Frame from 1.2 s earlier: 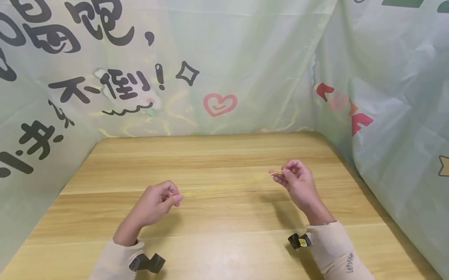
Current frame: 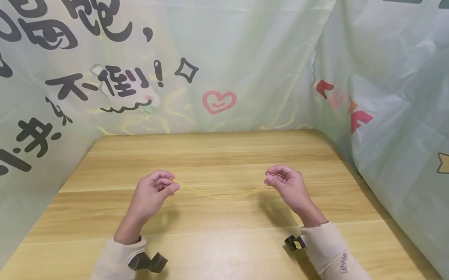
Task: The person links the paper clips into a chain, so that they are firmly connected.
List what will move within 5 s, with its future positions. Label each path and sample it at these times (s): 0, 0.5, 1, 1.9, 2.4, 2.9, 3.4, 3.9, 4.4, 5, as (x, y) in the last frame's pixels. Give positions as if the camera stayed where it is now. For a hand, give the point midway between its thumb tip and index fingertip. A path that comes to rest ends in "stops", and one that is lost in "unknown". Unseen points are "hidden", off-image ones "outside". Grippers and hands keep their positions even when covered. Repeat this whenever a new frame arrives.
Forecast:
yellow paper clip chain: (221, 196) (222, 205) (221, 198) (219, 197) (222, 198) (223, 197) (222, 194) (222, 191) stops
left hand: (181, 184) (201, 185) (215, 186) (211, 179) (212, 184) (215, 183) (218, 185) (217, 186) (213, 184) (208, 184)
right hand: (271, 177) (252, 178) (228, 182) (226, 196) (235, 183) (236, 180) (233, 179) (229, 180) (226, 183) (225, 184)

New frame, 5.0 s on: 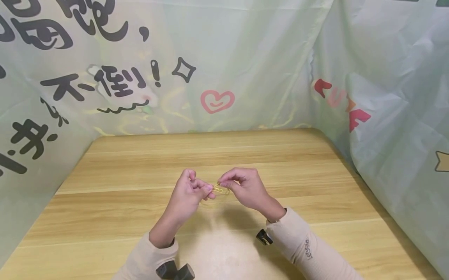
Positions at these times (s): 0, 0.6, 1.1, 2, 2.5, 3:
yellow paper clip chain: (217, 192) (217, 194) (216, 194) (215, 184) (218, 188) (226, 212)
left hand: (206, 184) (208, 186) (208, 187) (206, 182) (209, 187) (216, 207)
right hand: (224, 184) (223, 185) (222, 188) (227, 180) (234, 184) (242, 202)

